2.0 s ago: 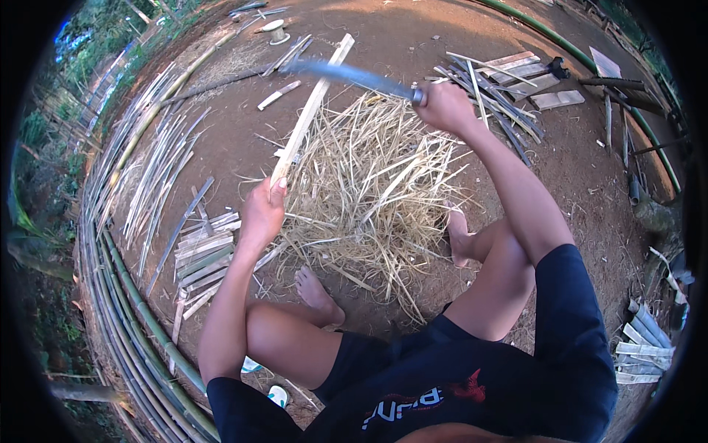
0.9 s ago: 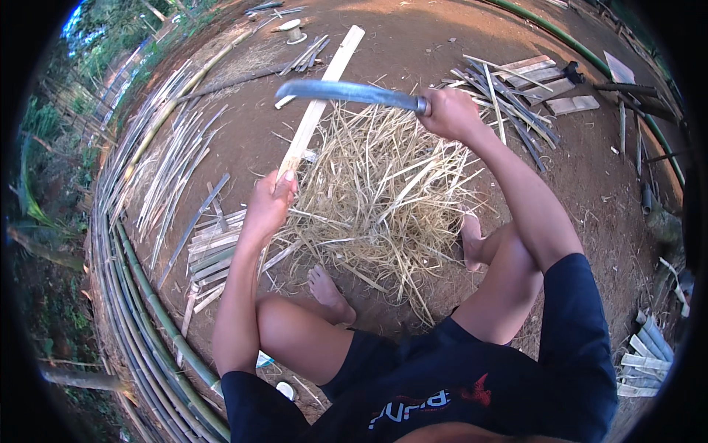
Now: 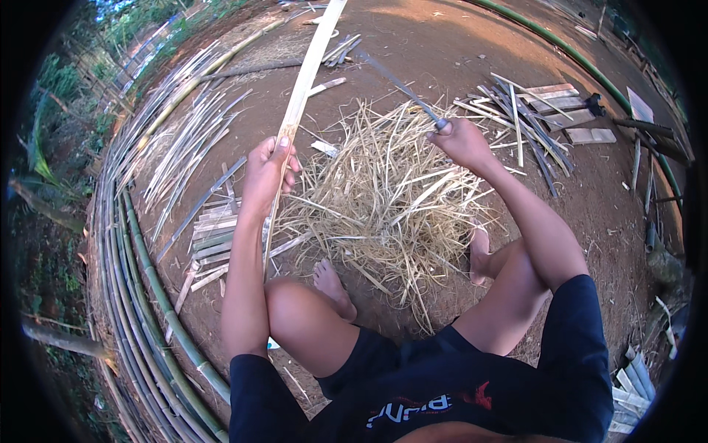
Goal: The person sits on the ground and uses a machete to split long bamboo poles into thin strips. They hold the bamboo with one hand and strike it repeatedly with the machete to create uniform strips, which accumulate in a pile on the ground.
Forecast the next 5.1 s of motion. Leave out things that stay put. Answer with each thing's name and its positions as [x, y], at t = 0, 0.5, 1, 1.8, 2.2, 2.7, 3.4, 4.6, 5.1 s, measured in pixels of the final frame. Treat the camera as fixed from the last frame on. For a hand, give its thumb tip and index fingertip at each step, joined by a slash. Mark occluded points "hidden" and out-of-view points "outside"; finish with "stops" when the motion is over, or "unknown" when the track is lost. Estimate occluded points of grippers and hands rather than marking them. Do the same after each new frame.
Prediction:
machete with red handle: [415, 97] [366, 131] [371, 125] [376, 110] [354, 128] [369, 106] [388, 96] [420, 87] [437, 81]
long flat bamboo strip: [290, 124] [303, 112] [314, 110] [306, 117] [307, 108] [312, 121] [323, 130] [322, 153] [325, 157]
left hand: [286, 137]/[293, 152] [301, 132]/[306, 143] [302, 139]/[312, 136] [291, 138]/[297, 142] [289, 134]/[296, 138] [300, 133]/[306, 138] [320, 143]/[327, 146] [311, 173]/[314, 179] [310, 179]/[313, 187]
right hand: [433, 135]/[445, 145] [413, 144]/[418, 145] [417, 139]/[418, 138] [418, 139]/[420, 140] [404, 149]/[409, 148] [412, 139]/[415, 139] [435, 120]/[439, 125] [457, 120]/[461, 123] [469, 114]/[472, 119]

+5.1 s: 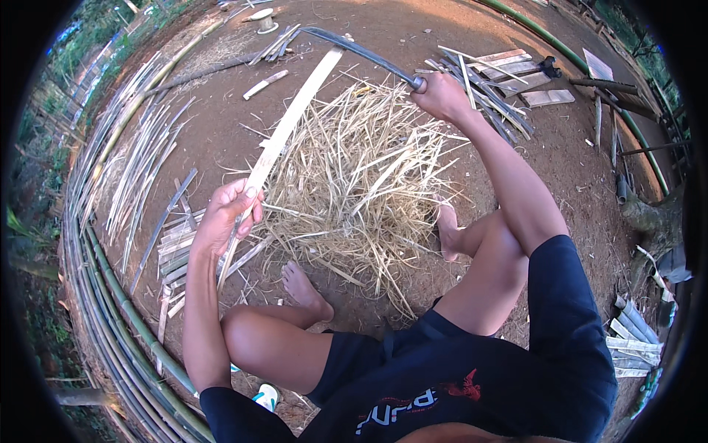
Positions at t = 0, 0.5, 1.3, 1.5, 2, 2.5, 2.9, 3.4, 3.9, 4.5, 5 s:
machete with red handle: [381, 61] [373, 65] [355, 90] [400, 42] [436, 24] [436, 44] [497, 38] [331, 129] [329, 143] [351, 114] [392, 70]
long flat bamboo strip: [267, 162] [255, 161] [254, 171] [258, 168] [307, 146] [317, 158] [346, 148] [253, 144] [272, 133] [292, 132] [314, 124]
left hand: [255, 189]/[259, 197] [246, 193]/[251, 199] [251, 196]/[256, 202] [253, 190]/[260, 195] [298, 171]/[306, 170] [312, 174]/[317, 176] [285, 219]/[286, 227] [256, 182]/[265, 176] [266, 188]/[276, 187] [279, 192]/[288, 196] [283, 207]/[289, 214]
right hand: [418, 91]/[422, 96] [413, 101]/[419, 107] [407, 105]/[411, 107] [402, 86]/[409, 97] [401, 40]/[398, 46] [416, 37]/[425, 49] [466, 40]/[462, 48] [376, 150]/[384, 151] [383, 142]/[387, 143] [405, 119]/[407, 121] [430, 100]/[433, 102]

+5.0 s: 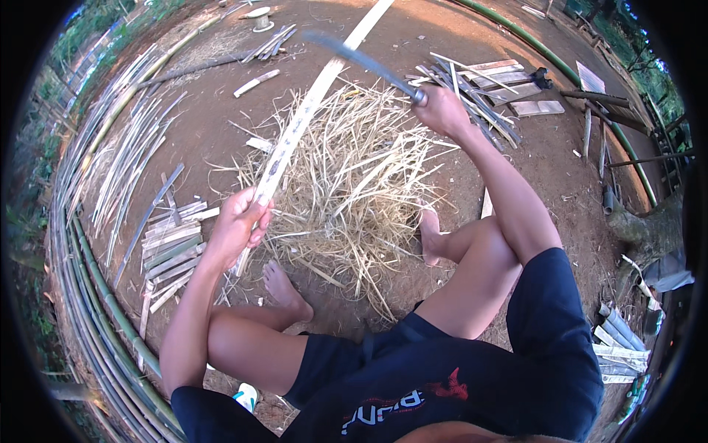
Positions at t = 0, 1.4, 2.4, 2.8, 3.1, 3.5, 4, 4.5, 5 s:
machete with red handle: [382, 71] [320, 109] [393, 60] [389, 71] [410, 65] [433, 53] [446, 46] [326, 124] [385, 55]
long flat bamboo strip: [301, 120] [272, 110] [308, 106] [307, 104] [315, 106] [318, 119] [266, 112] [269, 102] [291, 89]
left hand: [266, 201]/[271, 207] [248, 195]/[254, 194] [255, 215]/[259, 216] [247, 229]/[251, 230] [245, 234]/[248, 238] [244, 239]/[245, 244] [228, 216]/[234, 205] [236, 189]/[242, 179] [234, 204]/[243, 195]
right hand: [417, 101]/[420, 104] [376, 124]/[377, 127] [421, 96]/[424, 102] [435, 97]/[437, 100] [446, 95]/[449, 99] [454, 96]/[457, 97] [445, 93]/[454, 104] [383, 138]/[386, 137] [419, 101]/[424, 105]

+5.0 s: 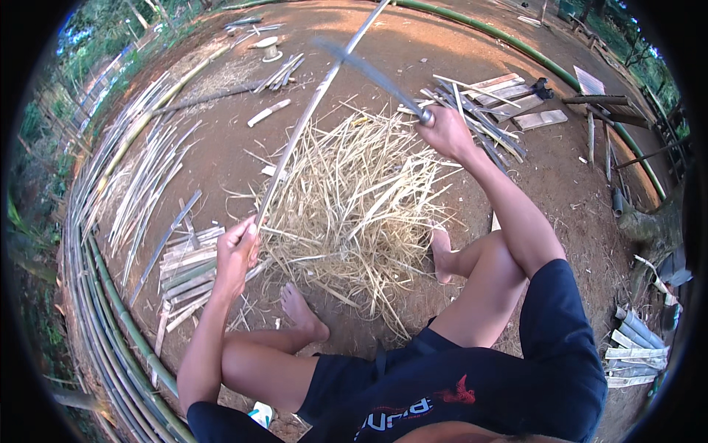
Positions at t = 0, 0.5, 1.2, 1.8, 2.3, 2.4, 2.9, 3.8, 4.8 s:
machete with red handle: [387, 85] [441, 60] [441, 72] [376, 120] [394, 96] [390, 88] [314, 138] [360, 111] [324, 155]
long flat bamboo strip: [303, 122] [331, 120] [316, 131] [330, 186] [317, 119] [321, 89] [286, 134] [273, 162] [273, 181]
left hand: [254, 227]/[262, 220] [251, 245]/[258, 237] [260, 228]/[259, 224] [257, 234]/[248, 228] [153, 232]/[166, 236] [201, 204]/[210, 211] [293, 157]/[300, 155] [259, 197]/[266, 199] [267, 204]/[268, 191]
right hand: [421, 127]/[426, 130] [456, 107]/[464, 112] [448, 109]/[457, 115] [394, 152]/[407, 140] [399, 140]/[417, 150] [387, 133]/[401, 145] [308, 175]/[309, 181] [397, 125]/[399, 122] [368, 159]/[371, 157]

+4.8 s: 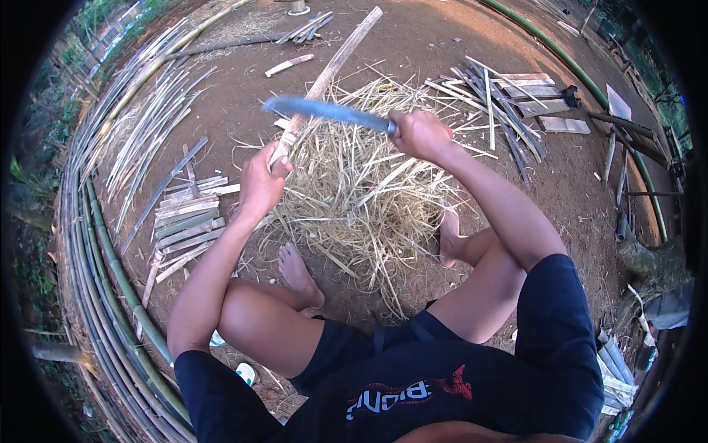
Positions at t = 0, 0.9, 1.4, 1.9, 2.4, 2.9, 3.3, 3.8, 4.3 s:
machete with red handle: [348, 115] [467, 63] [380, 109] [432, 70] [463, 60] [446, 67] [408, 77] [409, 81] [430, 75]
long flat bamboo strip: [290, 135] [282, 122] [295, 118] [302, 127] [303, 139] [297, 141] [303, 137] [303, 133] [311, 135]
left hand: [280, 160]/[282, 145] [269, 159]/[268, 138] [282, 142]/[277, 122] [282, 159]/[281, 137] [275, 175]/[274, 154] [278, 176]/[275, 161] [285, 173]/[284, 156] [280, 177]/[276, 158] [280, 184]/[273, 164]
right hand: [396, 127]/[399, 126] [473, 106]/[479, 112] [429, 127]/[431, 124] [463, 110]/[461, 107] [482, 104]/[483, 104] [469, 110]/[468, 108] [445, 114]/[442, 112] [457, 107]/[457, 107] [470, 107]/[470, 105]

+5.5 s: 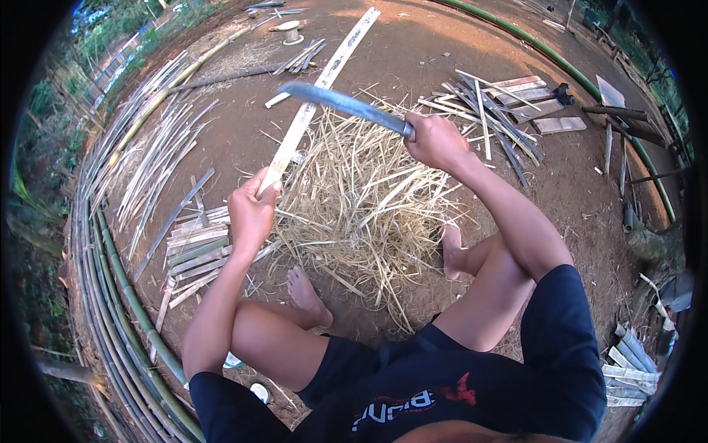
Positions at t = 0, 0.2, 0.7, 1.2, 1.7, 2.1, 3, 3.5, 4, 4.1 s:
machete with red handle: [365, 111] [394, 83] [387, 103] [403, 87] [423, 70] [406, 82] [352, 117] [382, 81] [398, 76] [422, 62]
long flat bamboo strip: [285, 153] [292, 151] [291, 155] [296, 151] [304, 151] [303, 142] [276, 151] [274, 158] [286, 154] [291, 159]
left hand: [276, 187]/[268, 171] [276, 189]/[269, 172] [275, 198]/[267, 180] [273, 201]/[267, 185] [273, 208]/[266, 189] [267, 213]/[261, 196] [265, 189]/[263, 170] [262, 199]/[259, 179] [265, 209]/[261, 188] [269, 211]/[265, 190]
right hand: [419, 134]/[419, 134] [429, 117]/[428, 117] [440, 120]/[438, 119] [444, 117]/[443, 117] [452, 109]/[452, 108] [453, 110]/[451, 107] [404, 140]/[399, 139] [424, 112]/[423, 113] [442, 105]/[442, 103] [450, 99]/[451, 99]

